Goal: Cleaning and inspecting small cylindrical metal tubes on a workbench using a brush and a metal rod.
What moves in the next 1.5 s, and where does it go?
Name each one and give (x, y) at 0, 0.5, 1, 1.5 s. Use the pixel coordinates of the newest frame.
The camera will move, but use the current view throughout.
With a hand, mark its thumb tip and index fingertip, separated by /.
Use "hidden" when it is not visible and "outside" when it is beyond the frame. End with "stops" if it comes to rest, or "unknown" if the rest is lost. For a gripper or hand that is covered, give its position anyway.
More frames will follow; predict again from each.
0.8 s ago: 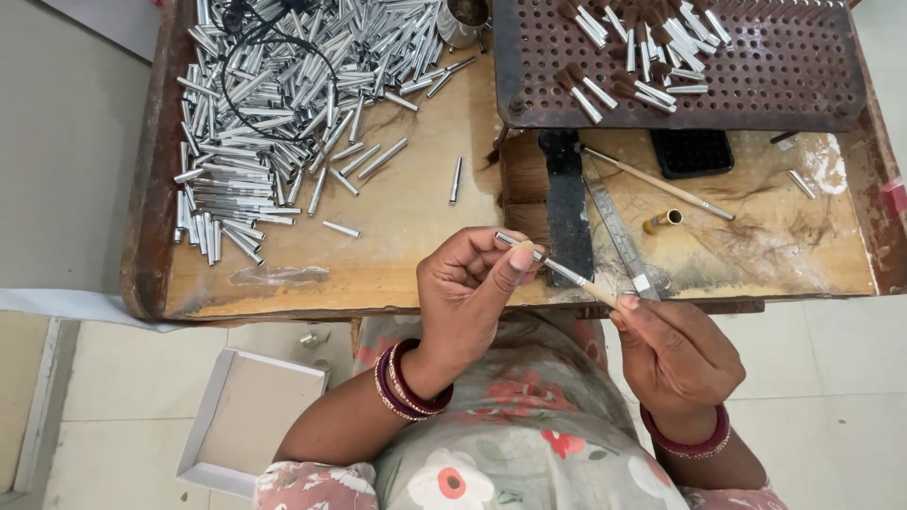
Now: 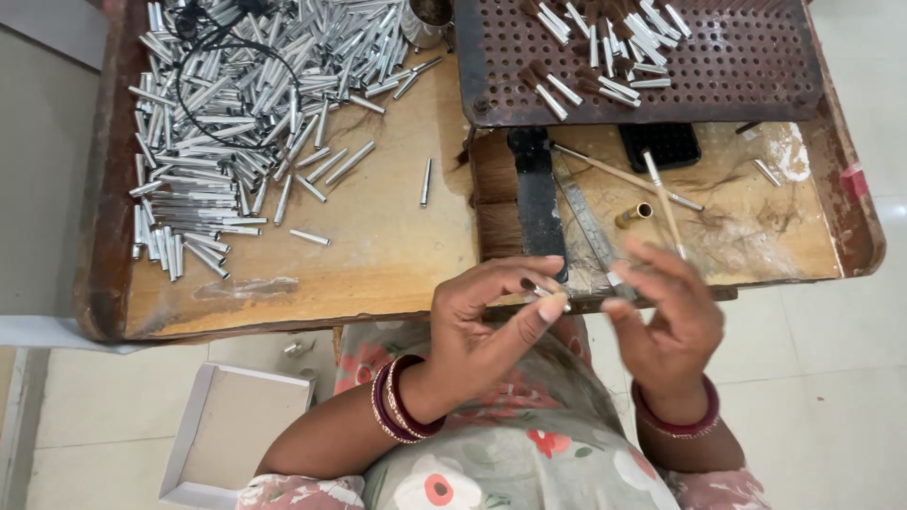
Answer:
small silver metal tube with brown bristles: (547, 295) (570, 337) (563, 337) (574, 321)
wooden-handled tool with metal rod tip: (665, 203) (723, 198) stops
left hand: (553, 304)/(549, 300) (544, 320)/(547, 314) (534, 312)/(543, 312) (580, 343)/(574, 336)
right hand: (601, 300)/(622, 266) (568, 342)/(577, 323) (559, 351)/(574, 337) (567, 366)/(604, 340)

